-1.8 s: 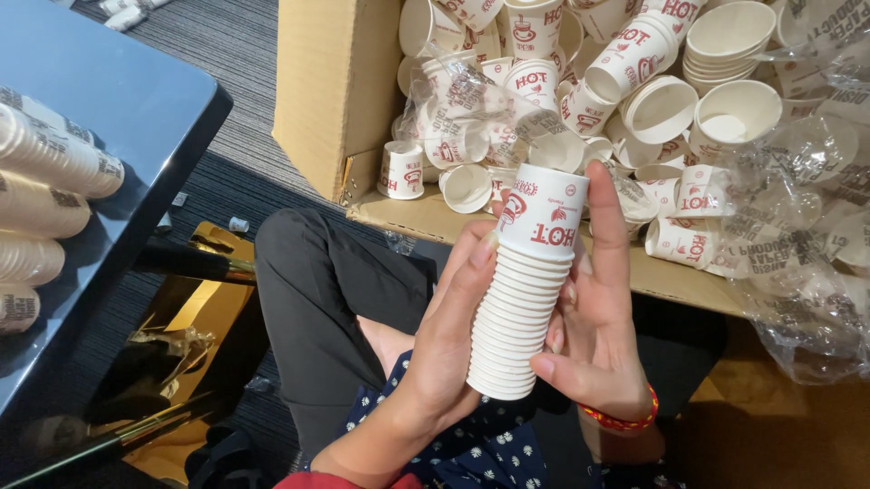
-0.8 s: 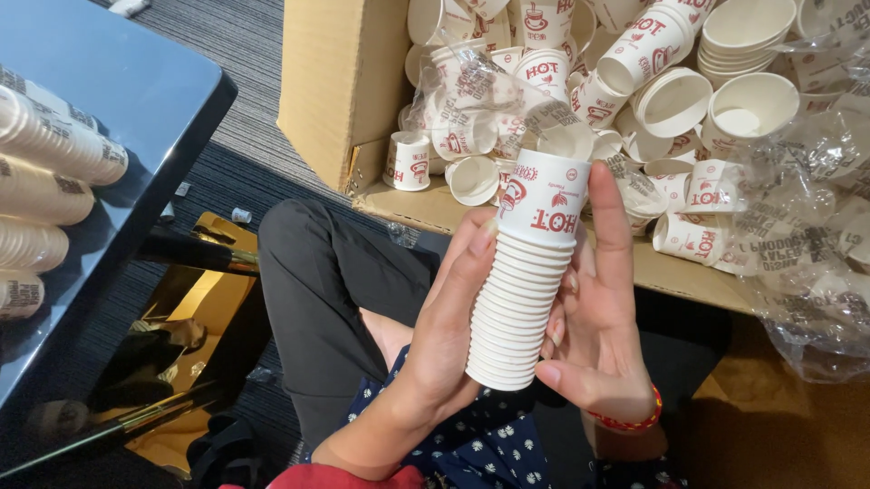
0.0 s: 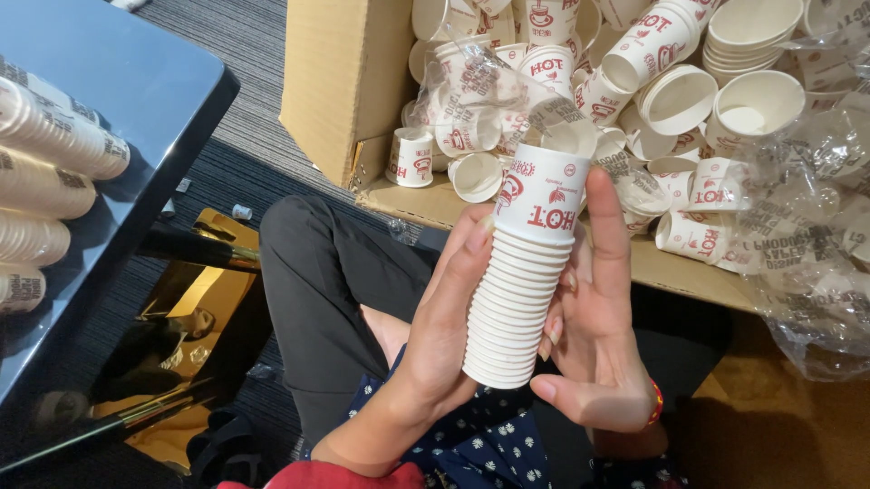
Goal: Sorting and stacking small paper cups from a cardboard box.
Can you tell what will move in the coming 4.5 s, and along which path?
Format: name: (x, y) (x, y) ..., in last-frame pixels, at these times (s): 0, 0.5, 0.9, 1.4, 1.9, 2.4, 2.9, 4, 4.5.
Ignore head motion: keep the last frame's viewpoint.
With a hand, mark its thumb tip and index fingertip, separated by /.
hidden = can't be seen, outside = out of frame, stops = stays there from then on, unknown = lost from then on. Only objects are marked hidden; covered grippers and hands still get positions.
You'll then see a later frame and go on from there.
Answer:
tall stack of paper cups: (523, 266) (502, 259) (487, 250) (545, 283) (578, 288) (607, 283) (633, 295) (521, 362) (526, 363)
white paper cup with red print: (692, 236) (692, 236) (631, 203) (651, 240) (694, 220) (661, 237) (658, 195) (494, 309) (513, 312)
clear plastic sleeve: (485, 88) (485, 88) (485, 88) (485, 88) (485, 88) (485, 88) (480, 105) (425, 342) (387, 320)
left hand: (475, 227)/(531, 213) (450, 220)/(505, 204) (459, 226)/(476, 199) (554, 307)/(544, 255) (577, 312)/(562, 252) (490, 290)/(479, 240) (436, 129)/(382, 76) (421, 304)/(427, 293) (427, 352)/(437, 341)
right hand: (548, 387)/(604, 178) (539, 372)/(604, 186) (648, 224)/(656, 192) (625, 302)/(686, 205) (708, 263)/(743, 190) (574, 294)/(718, 197) (691, 272)/(634, 185) (527, 341)/(478, 289) (533, 342)/(504, 293)

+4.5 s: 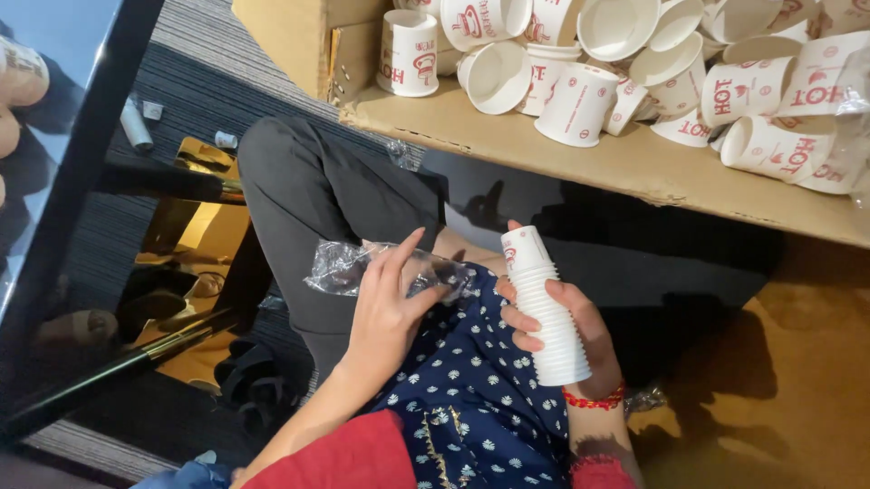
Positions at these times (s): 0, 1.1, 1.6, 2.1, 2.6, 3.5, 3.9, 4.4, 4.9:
tall stack of paper cups: (544, 307) (551, 358) (517, 326) (484, 299) (460, 297) (458, 274) (425, 256) (417, 223) (462, 284)
white paper cup with red print: (526, 251) (527, 295) (493, 272) (464, 251) (434, 252) (404, 242) (388, 236) (383, 180) hidden
clear plastic sleeve: (381, 270) (464, 220) (446, 242) (445, 242) (433, 251) (443, 261) (424, 250) (419, 221) (464, 282)
left hand: (430, 302)/(441, 289) (476, 269)/(473, 257) (461, 312)/(470, 298) (438, 306)/(447, 291) (420, 297)/(398, 271) (436, 280)/(430, 284) (476, 298)/(467, 296) (498, 346)/(519, 321) (502, 328)/(468, 230)
right hand: (551, 284)/(514, 229) (568, 335)/(508, 266) (526, 287)/(485, 278) (520, 340)/(490, 276) (491, 336)/(484, 296) (481, 319)/(503, 296) (455, 354)/(464, 290) (452, 311)/(453, 287) (502, 287)/(495, 278)

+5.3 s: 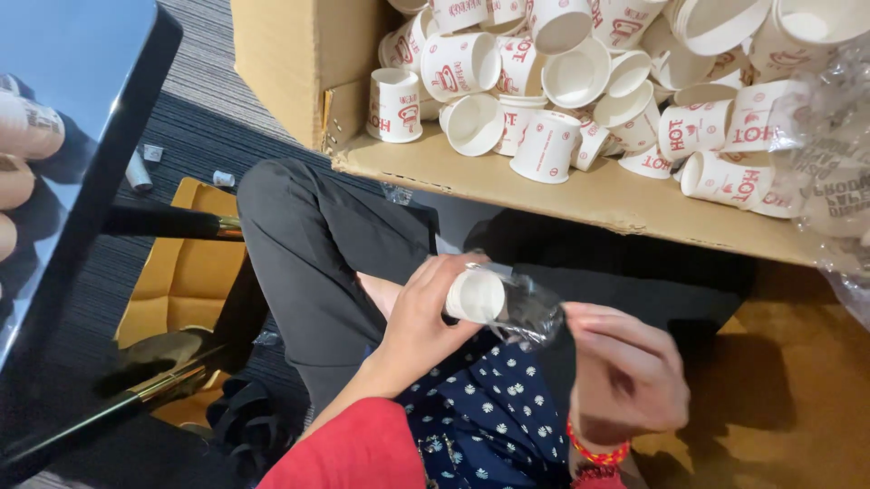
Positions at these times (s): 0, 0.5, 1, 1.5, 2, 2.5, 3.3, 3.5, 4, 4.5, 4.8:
tall stack of paper cups: (470, 295) (474, 300) (462, 307) (458, 304) (467, 287) (385, 278) (87, 38) (51, 15) (4, 20) (3, 18) outside
white paper cup with red print: hidden hidden hidden hidden (423, 308) (332, 265) (45, 8) outside outside outside outside
clear plastic sleeve: (503, 302) (488, 295) (469, 301) (461, 299) (463, 287) (385, 278) (87, 38) (51, 15) (4, 20) (3, 18) outside
left hand: (486, 314)/(482, 260) (487, 316)/(471, 255) (493, 314)/(488, 263) (488, 315)/(480, 245) (448, 355)/(441, 231) (468, 288)/(449, 265) (176, 66)/(74, 52) (146, 46)/(54, 46) (239, 115)/(115, 109) (171, 82)/(139, 64) (159, 94)/(118, 59)
right hand: (563, 317)/(582, 320) (540, 302)/(546, 287) (481, 336)/(488, 309) (480, 324)/(480, 300) (522, 287)/(505, 270) (475, 302)/(454, 279) (413, 295)/(414, 275) (417, 292)/(421, 269) (420, 287)/(423, 264) stops

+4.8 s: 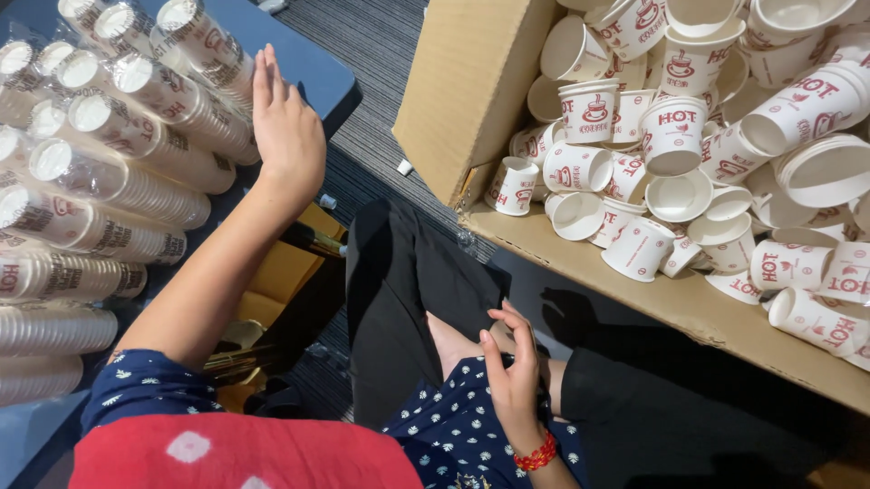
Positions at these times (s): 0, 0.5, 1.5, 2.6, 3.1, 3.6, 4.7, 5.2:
tall stack of paper cups: (211, 54) (194, 45) (214, 71) stops
white paper cup with red print: (188, 24) (168, 13) hidden hidden hidden hidden hidden hidden
clear plastic sleeve: (211, 54) (194, 45) (214, 71) stops
short stack of paper cups: (674, 134) (674, 134) (677, 123) (591, 319) (562, 275) (552, 276) (533, 282) (575, 278)
white paper cup with red print: (638, 249) (638, 249) (638, 249) (638, 249) (639, 248) (676, 244) (548, 283) (596, 280)
few nested paper cups: (617, 220) (617, 220) (617, 220) (617, 220) (617, 220) (617, 220) (636, 234) (678, 276)
left hand: (310, 119)/(290, 88) (306, 113)/(285, 74) (557, 341)/(598, 322) (544, 330)/(553, 318) (539, 293)/(543, 273) (522, 289)/(538, 278) (515, 310)/(519, 291) (551, 315)/(550, 291)
right hand: (485, 334)/(492, 314) (484, 335)/(490, 317) (634, 182)/(656, 138) (618, 365)/(645, 315) (631, 262)/(659, 230) (682, 245)/(726, 215) (636, 249)/(663, 235) (645, 305)/(703, 274)

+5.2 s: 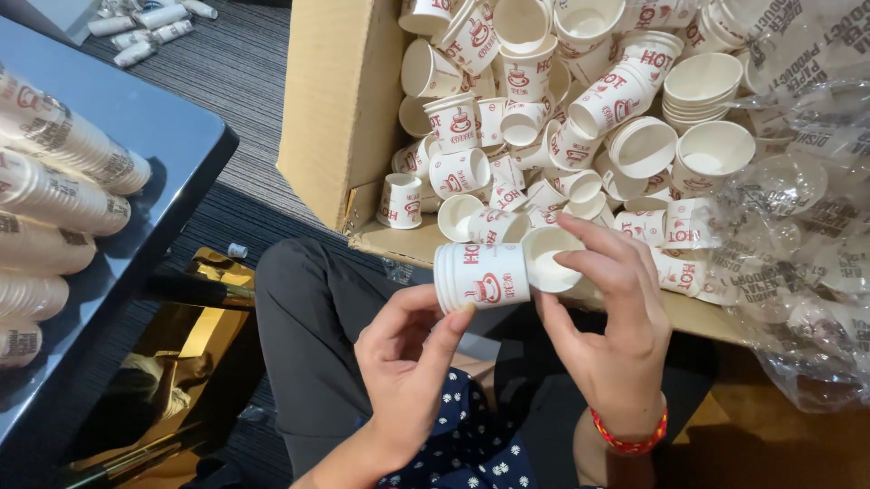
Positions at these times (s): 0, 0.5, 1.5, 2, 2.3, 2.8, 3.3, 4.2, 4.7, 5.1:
short stack of paper cups: (478, 276) (514, 300) (520, 305) (518, 306) (513, 307) (507, 305) (449, 307) (478, 300) (617, 259) (601, 238)
few nested paper cups: (551, 258) (535, 300) (541, 305) (537, 305) (533, 306) (525, 304) (461, 307) (484, 299) hidden hidden
white paper cup with red print: (498, 228) (498, 228) (498, 228) (498, 228) (498, 228) (498, 228) (494, 230) (530, 287) (649, 255) (604, 230)
white paper cup with red print: (461, 217) (461, 217) (461, 217) (461, 217) (461, 217) (461, 217) (461, 217) (461, 217) (461, 217) (470, 197)
left hand: (458, 314)/(455, 292) (491, 335)/(495, 313) (481, 341)/(494, 316) (486, 346)/(493, 315) (490, 350)/(491, 318) (494, 351)/(490, 319) (443, 336)/(445, 317) (478, 324)/(483, 304) (442, 229)/(436, 205) (474, 213)/(466, 207)
right hand: (537, 289)/(568, 252) (512, 336)/(519, 284) (523, 344)/(532, 286) (520, 346)/(527, 291) (517, 344)/(522, 291) (511, 344)/(515, 289) (504, 254)/(512, 206) (517, 326)/(570, 264) (580, 283)/(680, 241) (561, 264)/(665, 199)

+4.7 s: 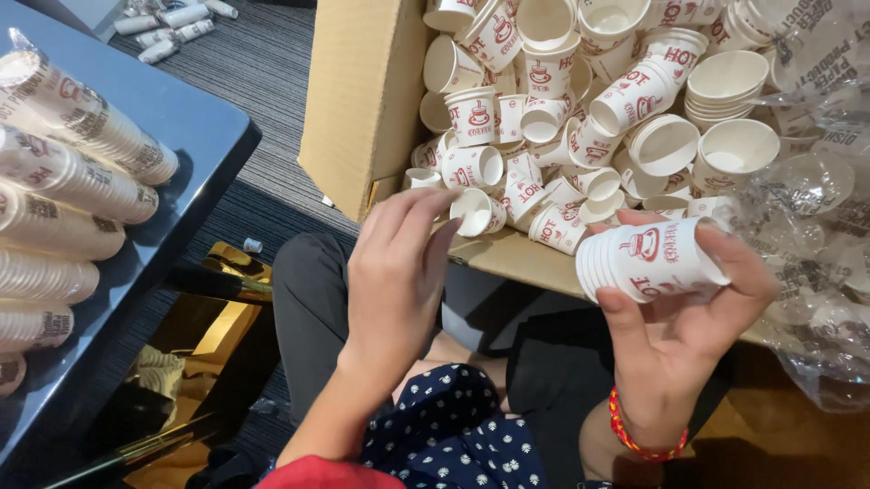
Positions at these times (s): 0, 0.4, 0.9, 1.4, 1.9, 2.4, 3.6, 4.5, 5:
short stack of paper cups: (639, 262) (621, 242) (644, 261) (675, 255) (636, 244) (544, 262) (598, 239) (558, 251) (597, 234)
white paper cup with red print: (673, 258) (625, 233) (686, 266) (724, 256) (669, 243) (561, 263) (596, 220) (544, 225) hidden
white paper cup with red print: (474, 212) (489, 197) (547, 249) (614, 248) hidden hidden hidden hidden hidden
white paper cup with red print: (472, 167) (472, 167) (472, 167) (510, 170) (527, 231) (517, 261) hidden hidden hidden
white paper cup with red print: hidden hidden (487, 201) (487, 201) (487, 201) (487, 201) (480, 216) (515, 184) (585, 188)
left hand: (461, 228)/(456, 204) (492, 213)/(484, 207) (514, 274)/(519, 268) (469, 193)/(496, 158) (542, 268)/(508, 201) (551, 306)/(540, 188) (477, 203)/(497, 169) (523, 200)/(497, 151) (449, 203)/(436, 162)
right hand: (600, 285)/(704, 245) (578, 267)/(688, 203) (580, 283)/(726, 245) (603, 269)/(764, 236) (571, 265)/(705, 218) (544, 305)/(580, 223) (564, 269)/(649, 204) (531, 285)/(597, 220) (568, 274)/(667, 214)

